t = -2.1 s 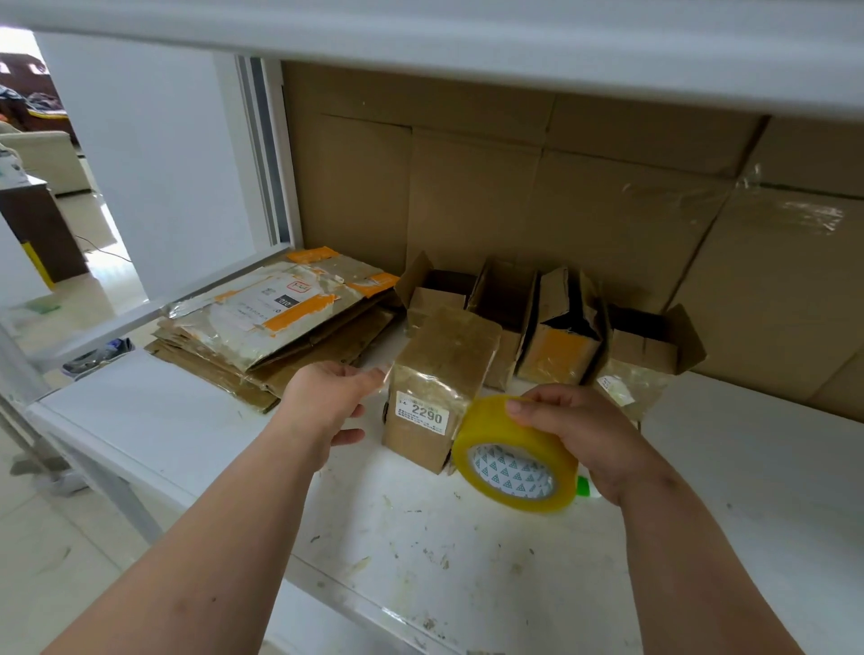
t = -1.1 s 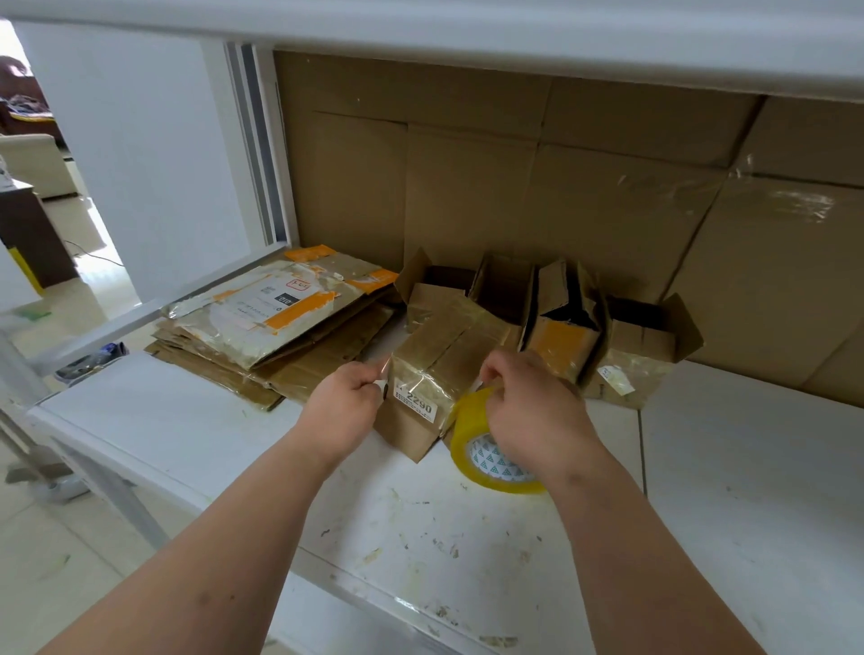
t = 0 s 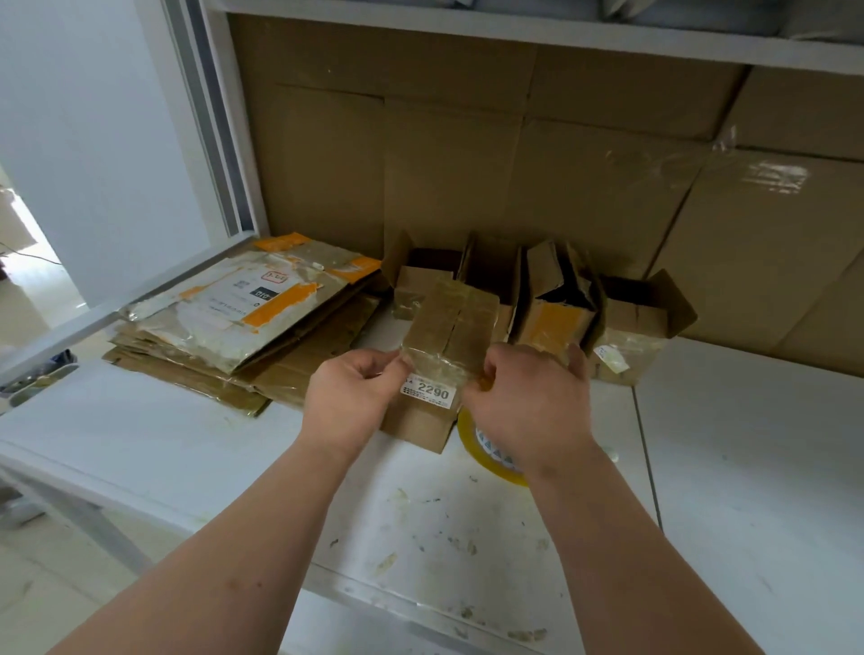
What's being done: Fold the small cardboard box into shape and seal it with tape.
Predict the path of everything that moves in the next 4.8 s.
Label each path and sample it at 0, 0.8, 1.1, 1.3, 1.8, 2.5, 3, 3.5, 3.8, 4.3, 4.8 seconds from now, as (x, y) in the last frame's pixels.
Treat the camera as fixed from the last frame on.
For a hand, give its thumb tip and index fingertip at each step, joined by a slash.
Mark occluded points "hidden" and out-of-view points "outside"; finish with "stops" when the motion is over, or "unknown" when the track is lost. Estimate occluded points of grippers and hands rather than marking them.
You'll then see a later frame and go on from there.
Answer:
small brown cardboard box with white labels: (443, 362) (440, 358) (441, 356) (440, 357) (432, 353) (435, 341) (437, 345) (450, 346) (458, 346) stops
yellowish roll of packing tape: (494, 443) (493, 442) (495, 442) (498, 443) (499, 431) (449, 438) (461, 462) (470, 468) stops
green utility knife: (583, 455) (583, 455) (583, 455) (583, 455) (583, 455) hidden hidden hidden hidden (520, 453) (489, 389)
left hand: (408, 351)/(409, 373) (413, 351)/(409, 362) (428, 353)/(398, 359) (425, 352)/(399, 363) (404, 340)/(390, 343) (427, 356)/(378, 295) (419, 338)/(371, 291) (418, 331)/(364, 284) (426, 390)/(408, 409) (433, 399)/(423, 418) (430, 404)/(428, 413)
right hand: (475, 373)/(488, 383) (449, 361)/(485, 375) (453, 365)/(484, 381) (463, 368)/(482, 378) (475, 388)/(482, 374) (458, 444)/(442, 406) (477, 441)/(448, 439) (486, 447)/(456, 450) (512, 427)/(494, 426) (523, 458)/(514, 448) (515, 385)/(481, 373)

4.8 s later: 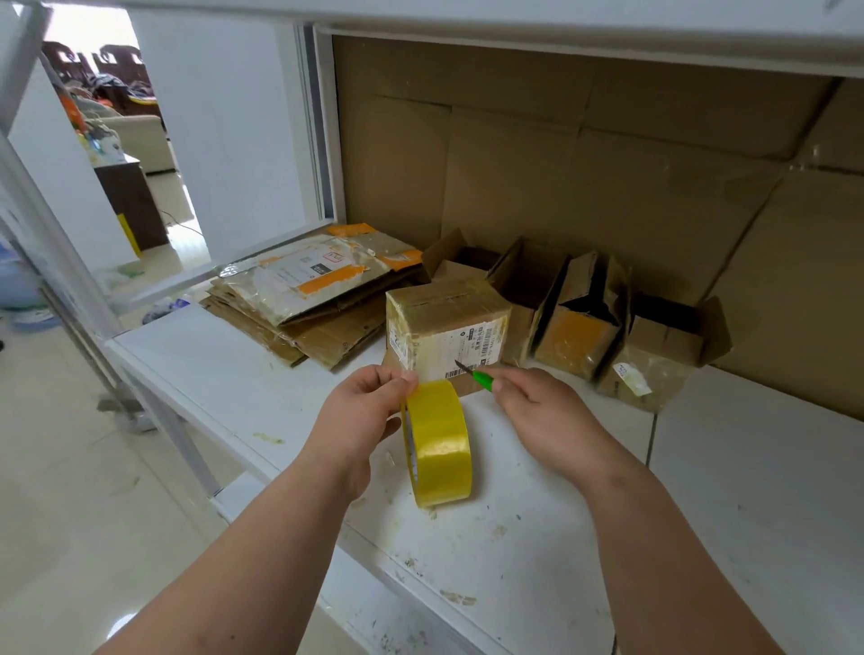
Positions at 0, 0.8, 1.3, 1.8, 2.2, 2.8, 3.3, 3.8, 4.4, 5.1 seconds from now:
yellowish roll of packing tape: (437, 443) (435, 439) (435, 437) (432, 439) (430, 445) (433, 449) (429, 453) (425, 455) (425, 459) (425, 463)
green utility knife: (481, 378) (434, 361) (431, 361) (480, 376) (476, 419) hidden hidden hidden hidden hidden
left hand: (417, 377)/(414, 385) (414, 375)/(421, 380) (413, 372)/(419, 375) (416, 374)/(421, 376) (428, 382)/(428, 381) (425, 382)/(429, 389) (430, 375)/(427, 358) (429, 378)/(421, 364) (438, 386)/(418, 354) (436, 379)/(440, 386)
right hand: (496, 375)/(472, 360) (444, 347)/(452, 370) (440, 346)/(457, 370) (492, 363)/(492, 375) (476, 384)/(469, 391) (436, 373)/(439, 383) (446, 376)/(447, 388) (448, 379)/(448, 389) (448, 373)/(443, 388) (448, 381)/(452, 389)

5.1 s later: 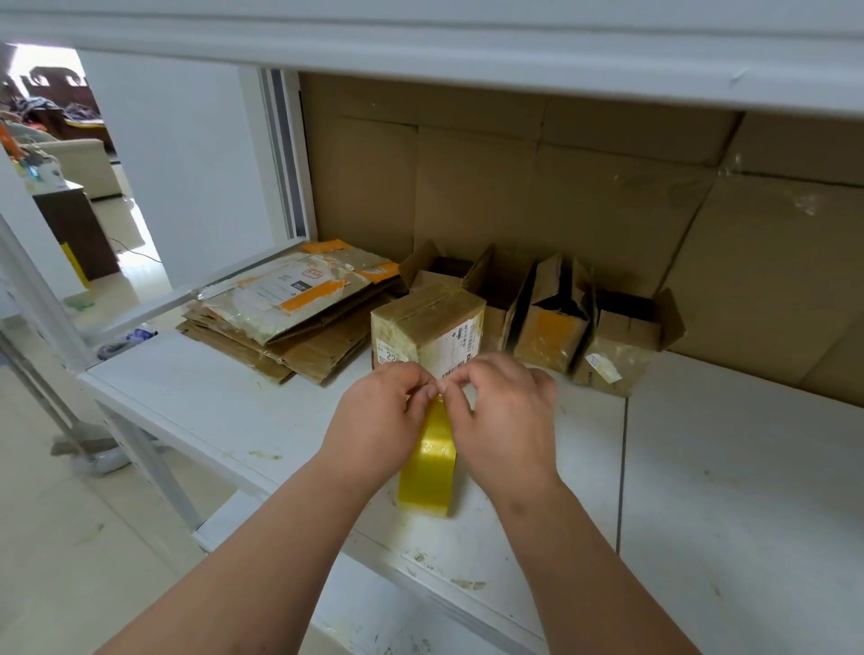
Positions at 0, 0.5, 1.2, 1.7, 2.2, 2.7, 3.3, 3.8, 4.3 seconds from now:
small brown cardboard box with white labels: (428, 331) (428, 331) (435, 344) (428, 354) (416, 353) (420, 354) (428, 346) (424, 347) (538, 359)
yellowish roll of packing tape: (428, 459) (460, 445) (598, 479) stops
left hand: (430, 380)/(434, 387) (435, 374)/(449, 381) (418, 350)/(408, 314) (395, 339)/(395, 308) (374, 336)/(356, 321) (381, 359)/(358, 310) (382, 322)/(392, 314) (381, 302)/(387, 290) (492, 313)/(497, 268)
right hand: (443, 380)/(447, 388) (456, 421)/(487, 356) (533, 433)/(552, 412) (490, 369)/(522, 326) (464, 347)/(460, 346) (467, 347)/(480, 309) (486, 342)/(494, 318) (497, 351)/(504, 326) (646, 349)/(635, 346)

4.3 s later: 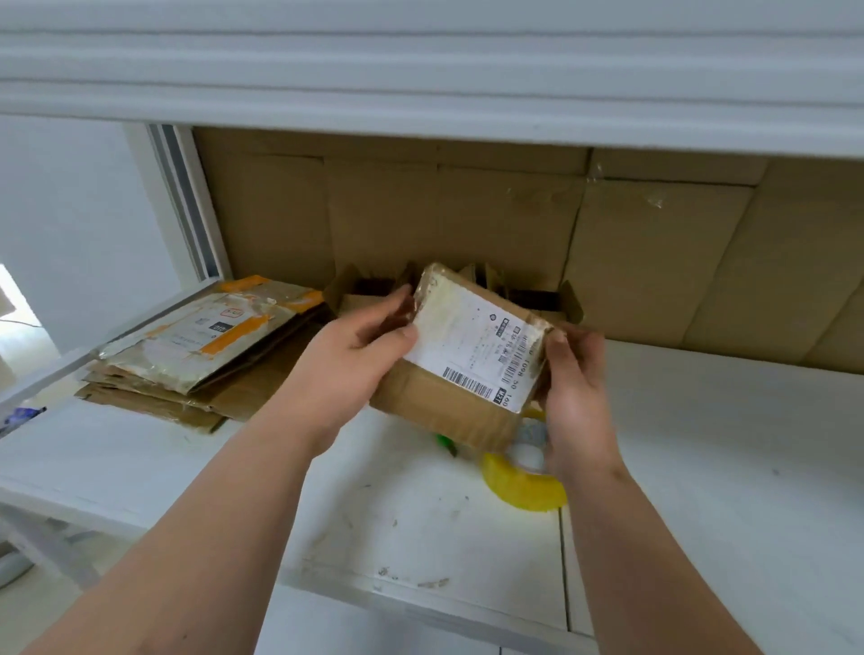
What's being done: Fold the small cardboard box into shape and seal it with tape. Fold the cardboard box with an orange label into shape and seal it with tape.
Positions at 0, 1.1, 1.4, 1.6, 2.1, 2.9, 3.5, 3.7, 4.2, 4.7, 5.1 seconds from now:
small brown cardboard box with white labels: (463, 358) (663, 372) (612, 342) (607, 344) (616, 350) stops
cardboard box with orange label: (209, 328) (209, 328) (209, 328) (209, 328) (209, 328) (209, 328) (224, 316) (206, 307) (219, 316) (217, 319) (186, 309)
flattened plain brown cardboard box: hidden hidden hidden hidden hidden hidden hidden (116, 362) (111, 387) (120, 395) (122, 374)
left hand: (416, 323)/(415, 282) (689, 411)/(646, 364) (661, 383)/(610, 340) (632, 376)/(594, 338) (504, 386)/(487, 336) (160, 397)/(162, 347) (128, 338)/(145, 312) (69, 320)/(93, 306) (53, 349)/(80, 325) (38, 349)/(66, 326) (19, 334)/(40, 312)
right hand: (552, 334)/(543, 334) (695, 420)/(708, 393) (632, 391)/(639, 358) (624, 385)/(640, 357) (543, 384)/(554, 341) (214, 393)/(228, 343) (178, 341)/(158, 316) (157, 331)/(153, 281) (140, 412)/(173, 351) (92, 471)/(146, 406) (144, 424)/(172, 379)

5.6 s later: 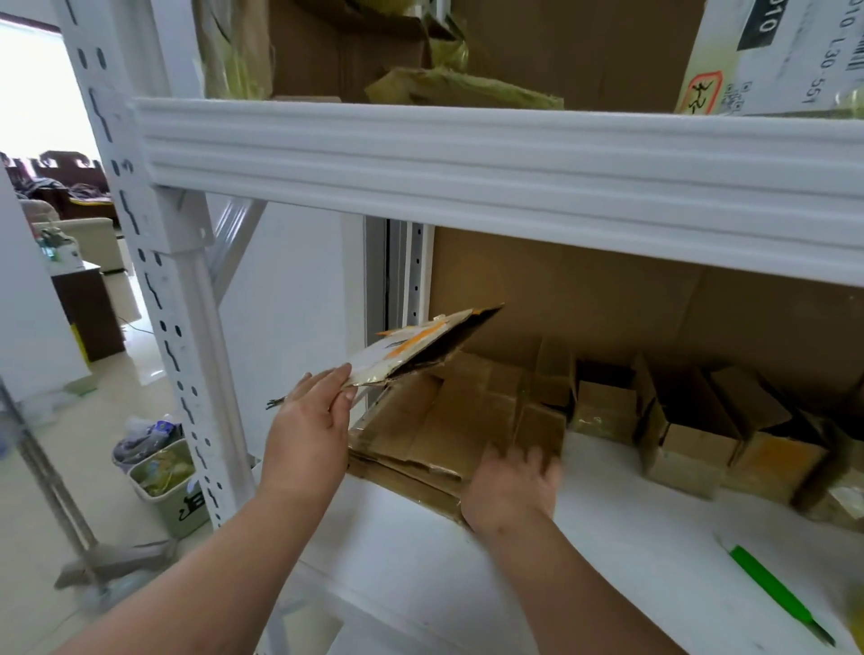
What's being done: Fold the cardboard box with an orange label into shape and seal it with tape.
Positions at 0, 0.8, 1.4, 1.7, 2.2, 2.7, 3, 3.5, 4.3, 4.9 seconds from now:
cardboard box with orange label: (408, 348) (523, 427) (772, 618) (777, 599) (779, 619) (751, 595) (766, 604) (762, 611) (818, 634) (813, 632)
left hand: (343, 390)/(346, 368) (368, 403)/(380, 410) (652, 489)/(656, 489) (667, 460)/(652, 444) (742, 561)/(676, 526) (683, 542)/(638, 390) (677, 519)/(685, 412) (753, 547)/(676, 477) outside/(770, 509) (774, 555)/(770, 507)
right hand: (475, 477)/(490, 449) (627, 479)/(728, 450) outside outside outside outside outside outside outside outside

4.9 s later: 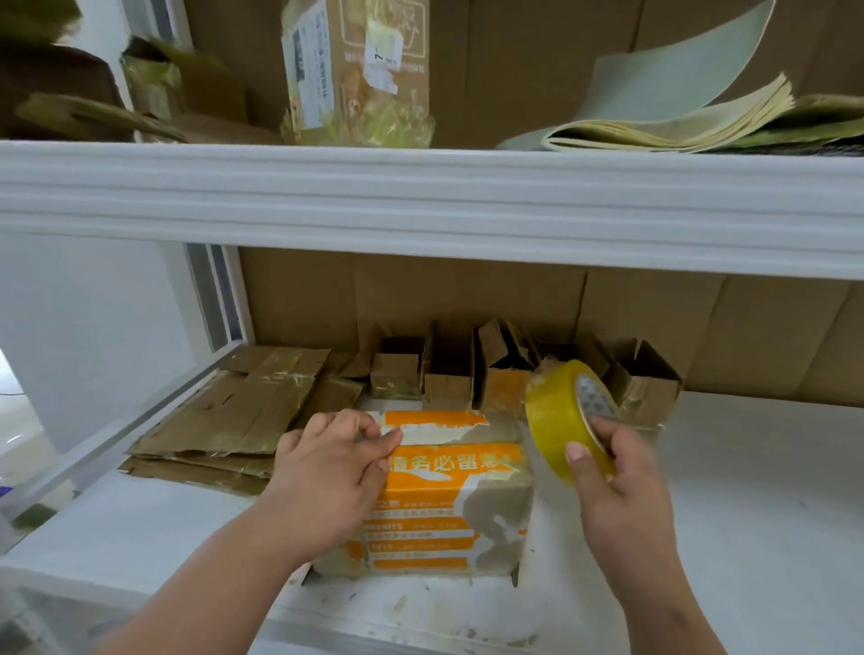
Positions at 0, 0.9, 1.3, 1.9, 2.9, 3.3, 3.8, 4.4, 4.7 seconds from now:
yellowish roll of packing tape: (574, 420) (391, 425) (385, 433) (402, 436) (436, 428) (439, 432) (438, 431) (441, 434) (446, 438)
cardboard box with orange label: (425, 493) (400, 510) (400, 510) (400, 510) (400, 510) (400, 510) (400, 510) (413, 502) (417, 501)
left hand: (389, 445)/(409, 414) (322, 414)/(324, 428) (302, 421)/(311, 437) (270, 425)/(278, 442) (280, 432)/(287, 442) (289, 432)/(299, 444) (309, 432)/(312, 443) (363, 453)/(352, 413) (399, 476)/(330, 381)
right hand: (571, 440)/(576, 417) (379, 473)/(363, 440) (383, 461)/(385, 434) (381, 464)/(420, 456) (415, 423)/(465, 416) (415, 437)/(463, 440) (411, 441)/(459, 446) (413, 456)/(463, 454) (447, 473)/(458, 461)

